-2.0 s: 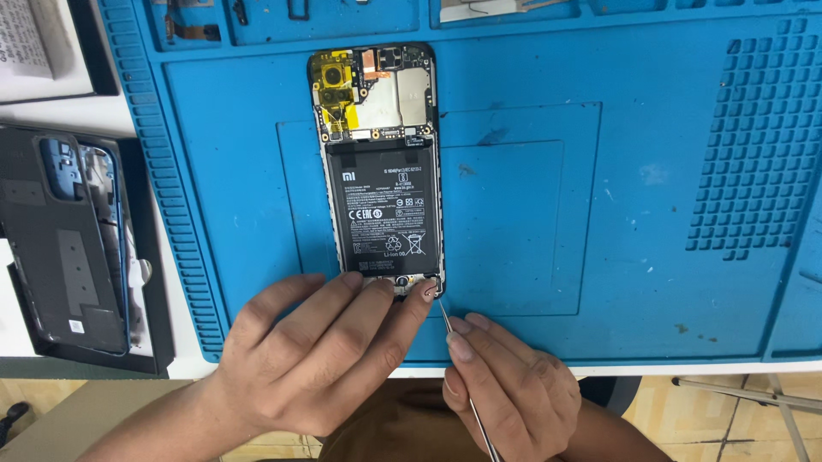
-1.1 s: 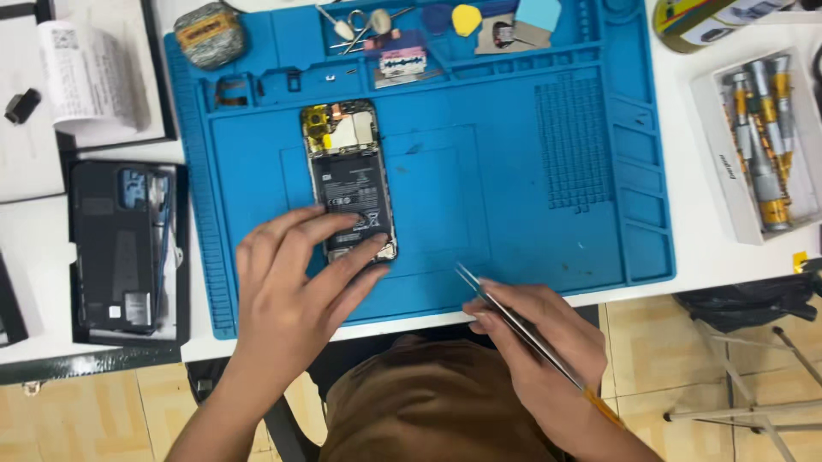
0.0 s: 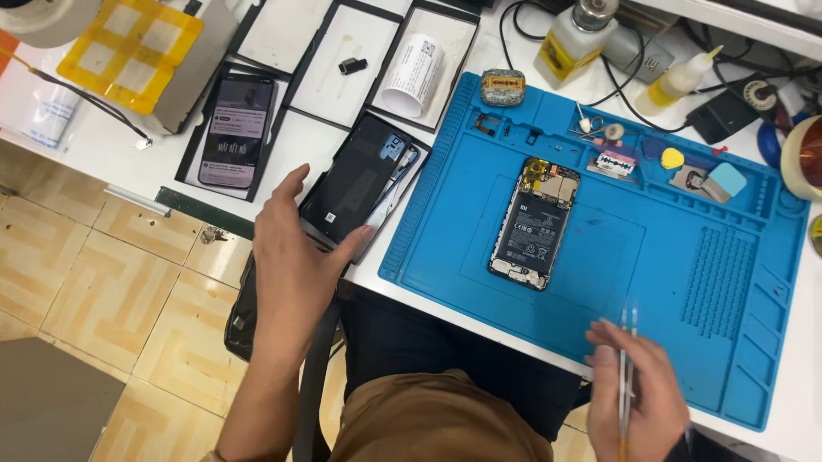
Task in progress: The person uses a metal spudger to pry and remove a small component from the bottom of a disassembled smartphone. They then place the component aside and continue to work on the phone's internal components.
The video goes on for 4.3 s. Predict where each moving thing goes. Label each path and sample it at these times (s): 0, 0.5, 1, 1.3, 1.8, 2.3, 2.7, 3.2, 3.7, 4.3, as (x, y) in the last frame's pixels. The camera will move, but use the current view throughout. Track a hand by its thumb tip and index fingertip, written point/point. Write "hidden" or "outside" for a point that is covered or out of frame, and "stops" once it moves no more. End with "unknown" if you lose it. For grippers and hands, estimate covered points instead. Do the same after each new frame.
metal tweezers with orange taped end: (625, 385) (486, 282) (374, 200) (371, 200) (425, 239) (525, 296) (598, 337) (584, 329) (579, 332) (589, 334)
black phone back cover: (352, 177) (345, 173) (349, 173) (348, 171) (354, 177) (373, 179) stops
small black circuit board: hidden hidden hidden hidden (371, 236) (525, 326) (538, 276) (530, 270) (530, 269) (554, 262)
left hand: (368, 231)/(306, 169) (318, 222)/(312, 200) (301, 214)/(309, 205) (303, 213)/(310, 204) (326, 224)/(320, 198) (520, 326)/(529, 312) (531, 280)/(538, 270) (523, 275)/(529, 265) (524, 275)/(530, 262) (546, 264)/(555, 257)
right hand: (602, 347)/(606, 323) (497, 323)/(455, 311) (351, 209)/(363, 205) (344, 209)/(350, 187) (387, 239)/(383, 232) (525, 339)/(527, 323) (602, 313)/(570, 279) (559, 302)/(561, 272) (558, 302)/(559, 277) (567, 304)/(568, 276)

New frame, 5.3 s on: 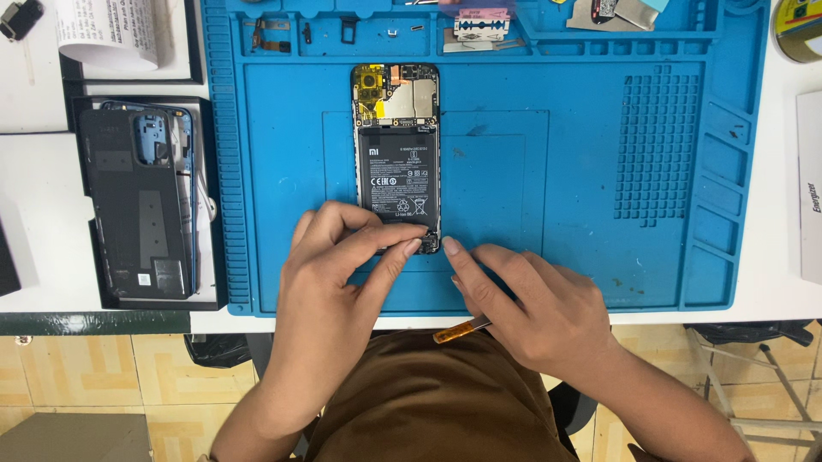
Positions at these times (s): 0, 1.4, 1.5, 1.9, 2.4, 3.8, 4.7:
metal tweezers with orange taped end: (491, 320) (490, 312) (488, 313) (491, 314) (492, 313) (501, 325) (525, 422)
small black circuit board: (425, 241) (409, 240) (408, 240) (408, 235) (418, 235) (393, 255) (417, 411)
left hand: (412, 247)/(423, 225) (392, 241)/(388, 224) (390, 242)/(387, 226) (397, 257)/(386, 223) (399, 253)/(407, 221) (378, 268)/(361, 249) (414, 419)/outside
right hand: (463, 277)/(449, 246) (465, 263)/(452, 240) (465, 268)/(452, 241) (465, 266)/(455, 240) (467, 265)/(458, 239) (478, 274)/(467, 248) (457, 394)/(452, 387)

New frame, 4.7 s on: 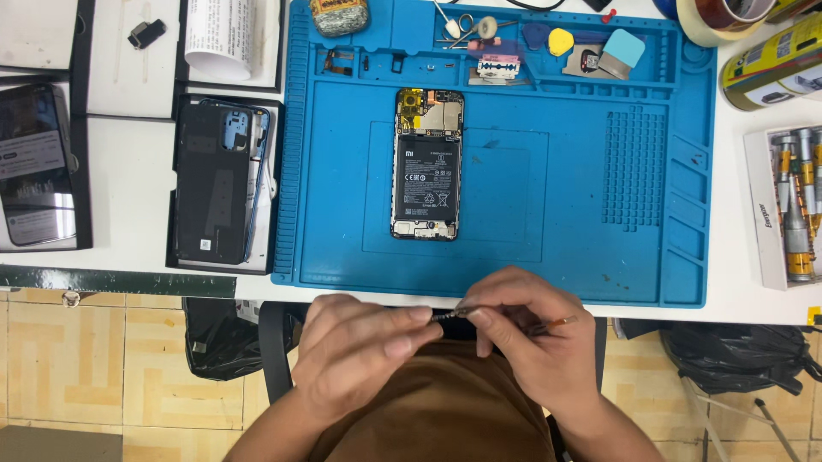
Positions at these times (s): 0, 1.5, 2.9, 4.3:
metal tweezers with orange taped end: (529, 330) (508, 301) (475, 287) (488, 230)
small black circuit board: (446, 314) (447, 212) (435, 215) (432, 209)
left hand: (440, 333)/(400, 336) (433, 225)/(436, 205) (411, 219)/(426, 207) (420, 221)/(416, 200)
right hand: (475, 311)/(472, 306) (473, 272)/(468, 247) (457, 271)/(449, 230) (449, 225)/(450, 210)

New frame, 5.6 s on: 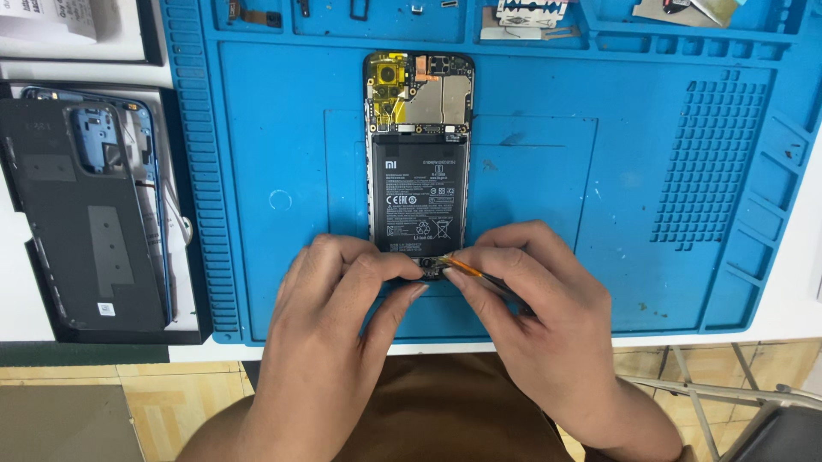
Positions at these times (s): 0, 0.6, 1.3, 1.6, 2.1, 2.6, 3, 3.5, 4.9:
metal tweezers with orange taped end: (509, 291) (505, 289) (503, 295) (495, 293) (499, 294) (492, 291) (507, 296) (601, 378) (509, 298)
small black circuit board: (433, 268) (427, 268) (430, 279) (429, 280) (440, 278) (442, 276) (444, 277) (447, 278) (452, 283)
left hand: (419, 291)/(412, 268) (406, 284)/(407, 262) (412, 294)/(409, 273) (412, 296)/(409, 271) (421, 288)/(426, 272) (421, 288)/(422, 271) (423, 313)/(438, 283) (427, 306)/(458, 281) (442, 297)/(441, 273)
right hand: (455, 275)/(456, 263) (450, 276)/(461, 280) (454, 280)/(456, 280) (453, 279)/(465, 285) (453, 281)/(465, 278) (456, 277)/(470, 277) (464, 288)/(474, 284) (561, 367)/(533, 349) (471, 290)/(472, 275)

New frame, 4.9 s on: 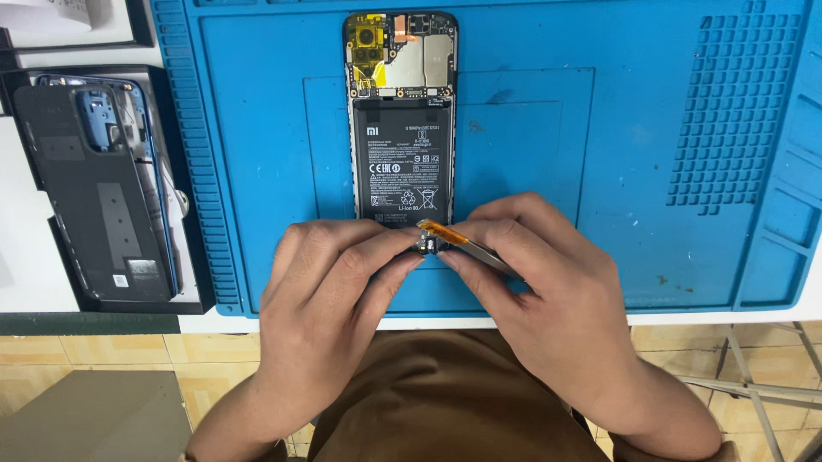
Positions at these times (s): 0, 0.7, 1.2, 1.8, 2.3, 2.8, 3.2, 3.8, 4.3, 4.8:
metal tweezers with orange taped end: (491, 259) (468, 260) (472, 225) (468, 227) (470, 220) (469, 234) (468, 243) (481, 243) (485, 357) (469, 334)
left hand: (417, 258)/(413, 231) (412, 255)/(408, 233) (419, 255)/(411, 223) (433, 250)/(429, 230) (435, 245)/(435, 228) (427, 257)/(432, 237) (405, 268)/(415, 247) (408, 266)/(425, 240) (424, 257)/(429, 241) (426, 266)/(430, 242)
right hand: (450, 253)/(451, 236) (447, 251)/(443, 238) (446, 233)/(453, 232) (453, 238)/(465, 229) (450, 233)/(478, 235) (446, 239)/(487, 251) (447, 242)/(475, 253) (443, 239)/(467, 254) (471, 317)/(473, 308) (461, 298)/(462, 289)

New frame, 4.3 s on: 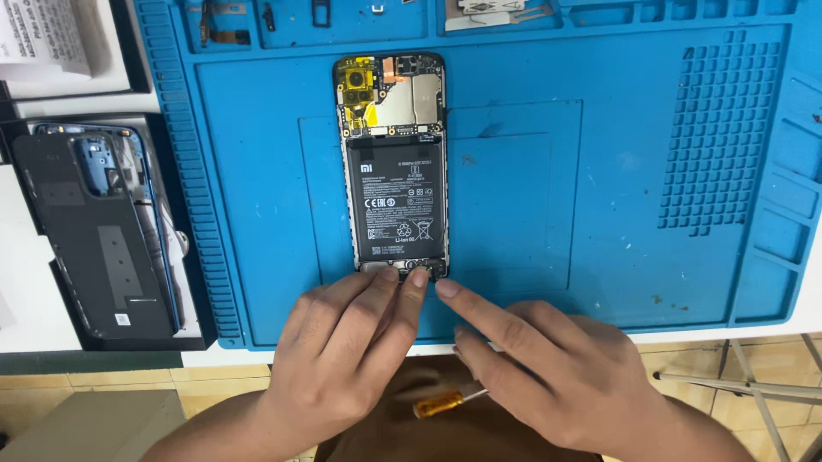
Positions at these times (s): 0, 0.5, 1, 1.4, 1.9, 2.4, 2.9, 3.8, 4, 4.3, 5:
metal tweezers with orange taped end: (482, 391) (465, 367) (429, 362) (456, 393) (682, 429) (536, 400) (522, 385) (506, 386) (493, 382) (489, 381) (479, 374)
left hand: (418, 292)/(422, 276) (420, 300)/(423, 276) (405, 319)/(388, 299) (404, 314)/(384, 301) (410, 299)/(427, 265) (420, 303)/(433, 265) (414, 297)/(435, 264) (414, 289)/(413, 255) (414, 285)/(413, 255) (408, 295)/(403, 264) (406, 288)/(430, 255)
right hand: (466, 351)/(468, 340) (456, 331)/(457, 320) (433, 343)/(447, 334) (453, 355)/(436, 335) (787, 460)/(619, 358) (477, 346)/(486, 327) (470, 327)/(481, 314) (464, 331)/(473, 323) (455, 326)/(468, 321) (450, 323)/(456, 316) (452, 325)/(462, 316)

